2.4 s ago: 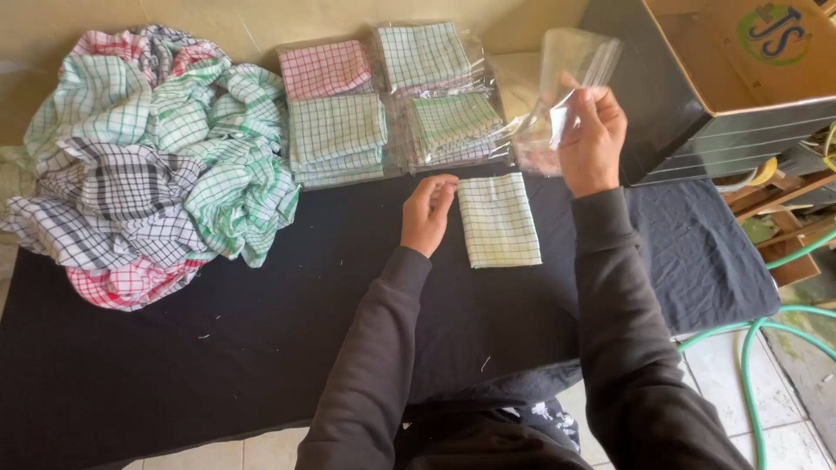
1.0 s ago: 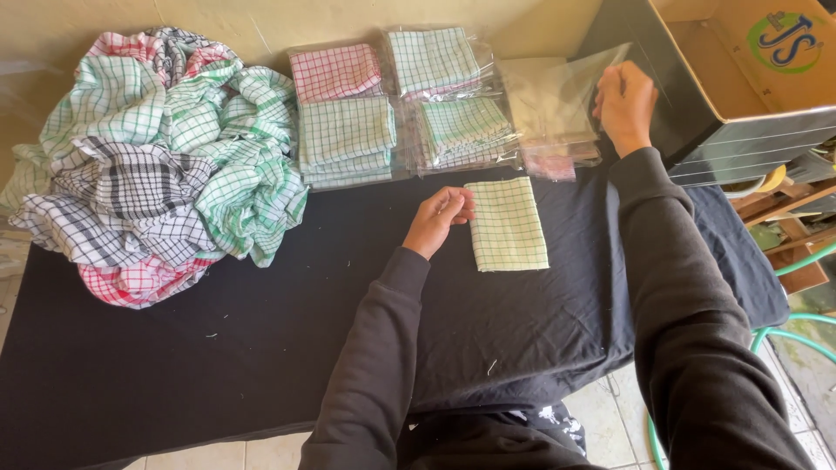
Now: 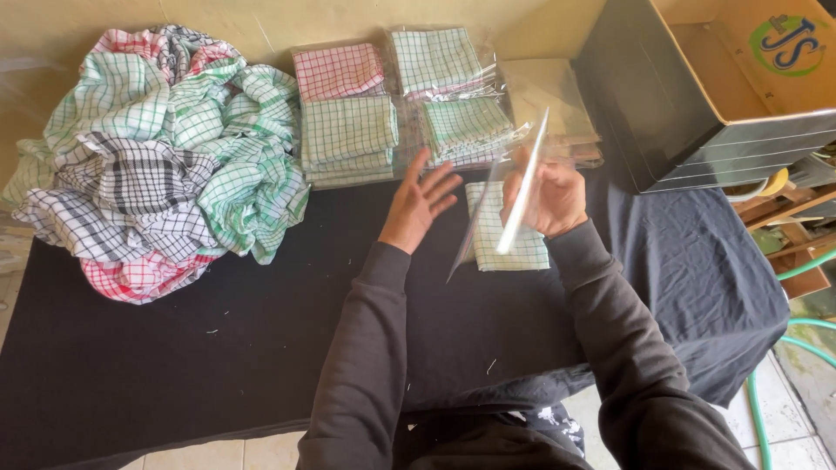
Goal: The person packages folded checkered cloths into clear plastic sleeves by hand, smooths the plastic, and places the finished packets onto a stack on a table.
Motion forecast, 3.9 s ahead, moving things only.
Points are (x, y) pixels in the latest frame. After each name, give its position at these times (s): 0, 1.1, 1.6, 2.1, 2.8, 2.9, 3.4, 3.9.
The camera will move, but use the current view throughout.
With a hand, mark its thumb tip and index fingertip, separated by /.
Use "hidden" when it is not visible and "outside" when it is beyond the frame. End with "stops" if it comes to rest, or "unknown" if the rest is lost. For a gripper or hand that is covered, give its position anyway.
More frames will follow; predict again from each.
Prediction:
clear plastic sleeve: (503, 196) (452, 229) (455, 224) (456, 217) (454, 219) (453, 219) (454, 168) (447, 193)
left hand: (411, 186)/(424, 150) (452, 199)/(441, 192) (459, 209)/(452, 201) (445, 191)/(438, 193) (455, 199)/(448, 202) (458, 207)/(447, 202) (400, 169)/(403, 174) (402, 180)/(406, 179)
right hand: (540, 166)/(528, 173) (492, 176)/(494, 173) (480, 193)/(481, 190) (476, 190)/(481, 161) (474, 200)/(472, 185) (473, 196)/(471, 174) (508, 180)/(512, 161) (485, 199)/(469, 163)

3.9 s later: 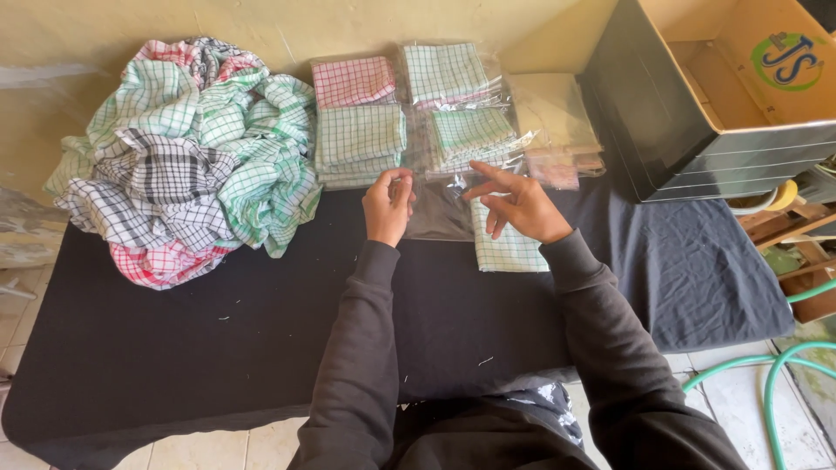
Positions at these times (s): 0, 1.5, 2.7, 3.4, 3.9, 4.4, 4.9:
folded green checkered cloth: (508, 231) (508, 231) (508, 231) (508, 222) (470, 229) (463, 229) (456, 235)
clear plastic sleeve: (449, 193) (429, 177) (410, 193) (410, 190) (407, 193) (426, 178) (435, 176)
left hand: (408, 180)/(412, 180) (384, 192)/(399, 148) (378, 163)/(339, 136) (367, 168)/(333, 137) (356, 169)/(352, 142) (414, 182)/(407, 145) (409, 181)/(425, 141)
right hand: (485, 199)/(470, 164) (447, 216)/(453, 167) (505, 209)/(539, 207) (496, 208)/(507, 204) (457, 203)/(460, 205) (455, 190)/(459, 204) (466, 188)/(451, 199)

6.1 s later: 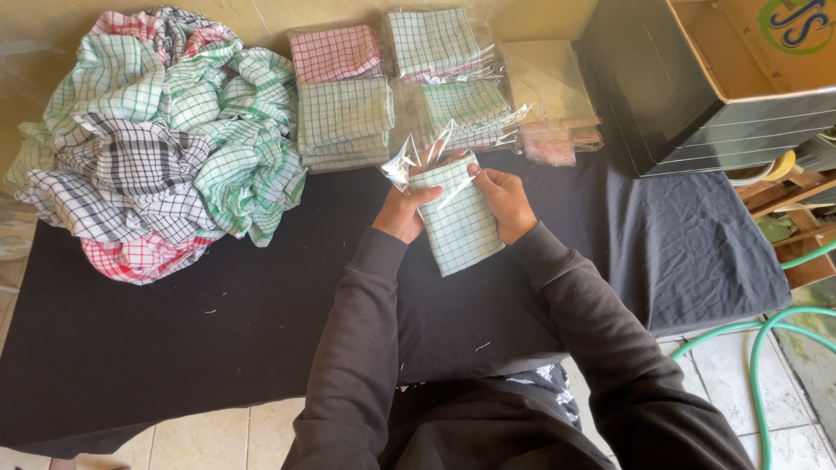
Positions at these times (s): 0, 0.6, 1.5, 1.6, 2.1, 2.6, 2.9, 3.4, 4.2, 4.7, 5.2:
folded green checkered cloth: (457, 214) (454, 212) (429, 181) (427, 177) (405, 166) (409, 173) (415, 172) (409, 171) (438, 171) (438, 173) (416, 182)
clear plastic sleeve: (427, 166) (422, 162) (406, 155) (407, 154) (398, 159) (401, 163) (407, 164) (404, 160) (433, 165) (435, 167) (412, 177)
left hand: (452, 186)/(443, 145) (435, 187)/(436, 147) (399, 157)/(411, 137) (412, 161)/(422, 142) (380, 148)/(397, 138) (382, 145)/(402, 139) (399, 154)/(415, 148) (343, 153)/(398, 136) (390, 145)/(402, 137) (395, 147)/(398, 138) (375, 154)/(419, 122)
right hand: (465, 164)/(459, 183) (453, 177)/(450, 187) (471, 185)/(478, 168) (469, 184)/(478, 169) (440, 220)/(427, 191) (436, 204)/(420, 189) (435, 202)/(418, 184) (443, 200)/(419, 186) (452, 192)/(444, 170) (448, 184)/(439, 170) (425, 226)/(408, 191)

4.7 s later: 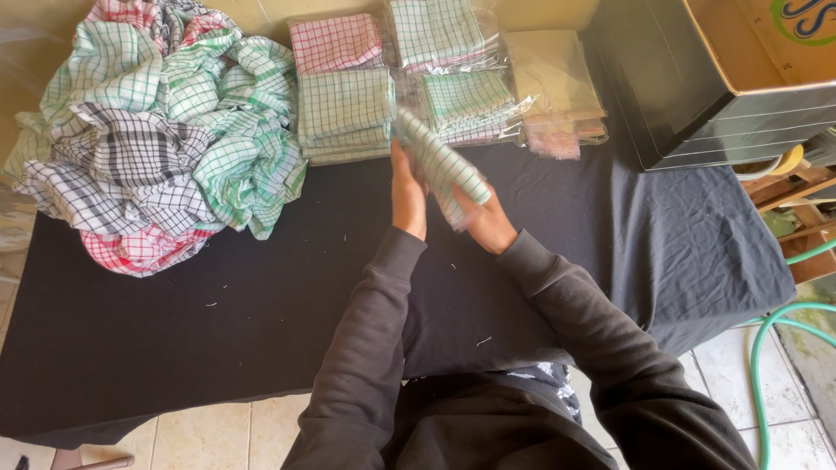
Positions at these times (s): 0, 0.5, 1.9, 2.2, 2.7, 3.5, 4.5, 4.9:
folded green checkered cloth: (441, 166) (419, 175) (446, 161) (448, 154) (447, 152) (447, 158) (409, 140) (447, 140)
clear plastic sleeve: (438, 159) (415, 170) (448, 163) (451, 157) (451, 157) (453, 161) (420, 145) (458, 140)
left hand: (397, 139)/(400, 130) (377, 146)/(422, 113) (387, 140)/(391, 128) (409, 141)/(398, 125) (426, 146)/(390, 120) (419, 147)/(420, 131) (386, 142)/(378, 119) (384, 147)/(383, 131)
right hand: (451, 177)/(442, 163) (428, 221)/(410, 184) (443, 175)/(446, 167) (458, 165)/(455, 157) (452, 181)/(458, 167) (454, 181)/(462, 168) (476, 154)/(450, 156) (502, 149)/(501, 140)

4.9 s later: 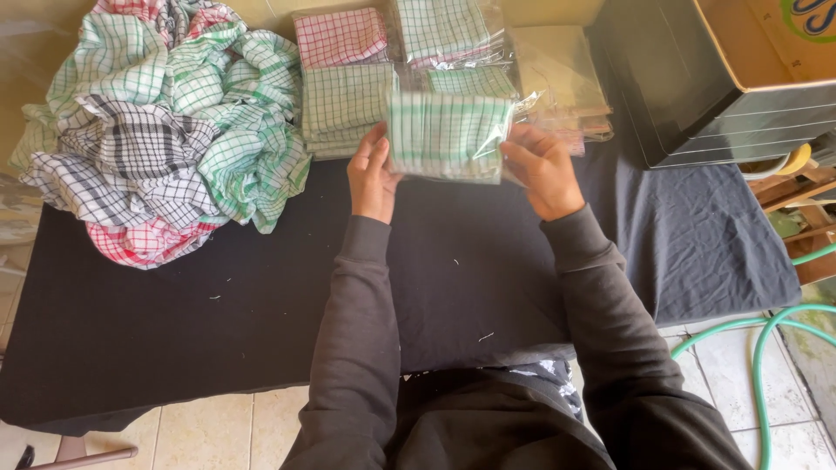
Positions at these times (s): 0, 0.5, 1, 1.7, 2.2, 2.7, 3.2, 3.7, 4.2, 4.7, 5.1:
folded green checkered cloth: (449, 136) (456, 153) (443, 177) (449, 168) (435, 155) (451, 173) (460, 183) (457, 184) (469, 185) (445, 141) (476, 131)
clear plastic sleeve: (460, 136) (459, 145) (443, 165) (447, 155) (428, 144) (460, 174) (470, 182) (464, 184) (478, 185) (455, 135) (483, 122)
left hand: (386, 143)/(385, 127) (446, 164)/(434, 153) (429, 142)/(425, 129) (435, 155)/(425, 131) (418, 144)/(408, 121) (499, 216)/(501, 166) (455, 187)/(447, 159) (425, 174)/(405, 152) (455, 178)/(437, 162) (414, 138)/(406, 117) (409, 141)/(418, 126)
right hand: (504, 146)/(503, 136) (481, 128)/(471, 103) (467, 141)/(463, 149) (481, 143)/(480, 151) (490, 145)/(499, 128) (513, 130)/(490, 147) (466, 177)/(461, 145) (485, 169)/(482, 147) (514, 166)/(520, 154) (500, 173)/(482, 158) (503, 130)/(501, 132)

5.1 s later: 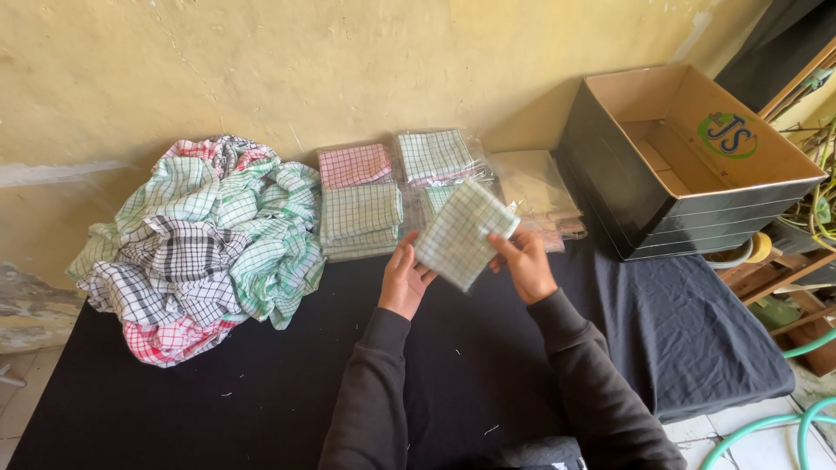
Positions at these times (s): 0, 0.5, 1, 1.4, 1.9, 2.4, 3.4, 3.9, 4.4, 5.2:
folded green checkered cloth: (465, 234) (477, 158) (459, 195) stops
clear plastic sleeve: (470, 227) (488, 158) (462, 196) stops
black and white checkered cloth: (184, 257) (184, 257) (184, 257) (184, 257) (181, 254) (175, 222) (430, 307) (435, 287) (447, 263) (459, 235)
left hand: (411, 243)/(418, 231) (413, 251)/(420, 244) (418, 252)/(425, 247) (405, 246)/(412, 242) (211, 247)/(194, 250) (154, 203)/(165, 196) (433, 264)/(413, 248) (389, 246)/(385, 238) (359, 223)/(357, 219) (323, 216)/(304, 236)
right hand: (488, 233)/(487, 234) (505, 168)/(504, 166) (495, 226)/(509, 214) (486, 261)/(481, 254) (482, 264)/(475, 259) (480, 263)/(473, 262) (481, 250)/(478, 263) (513, 254)/(502, 240) (548, 214)/(540, 217) (609, 165)/(606, 177)

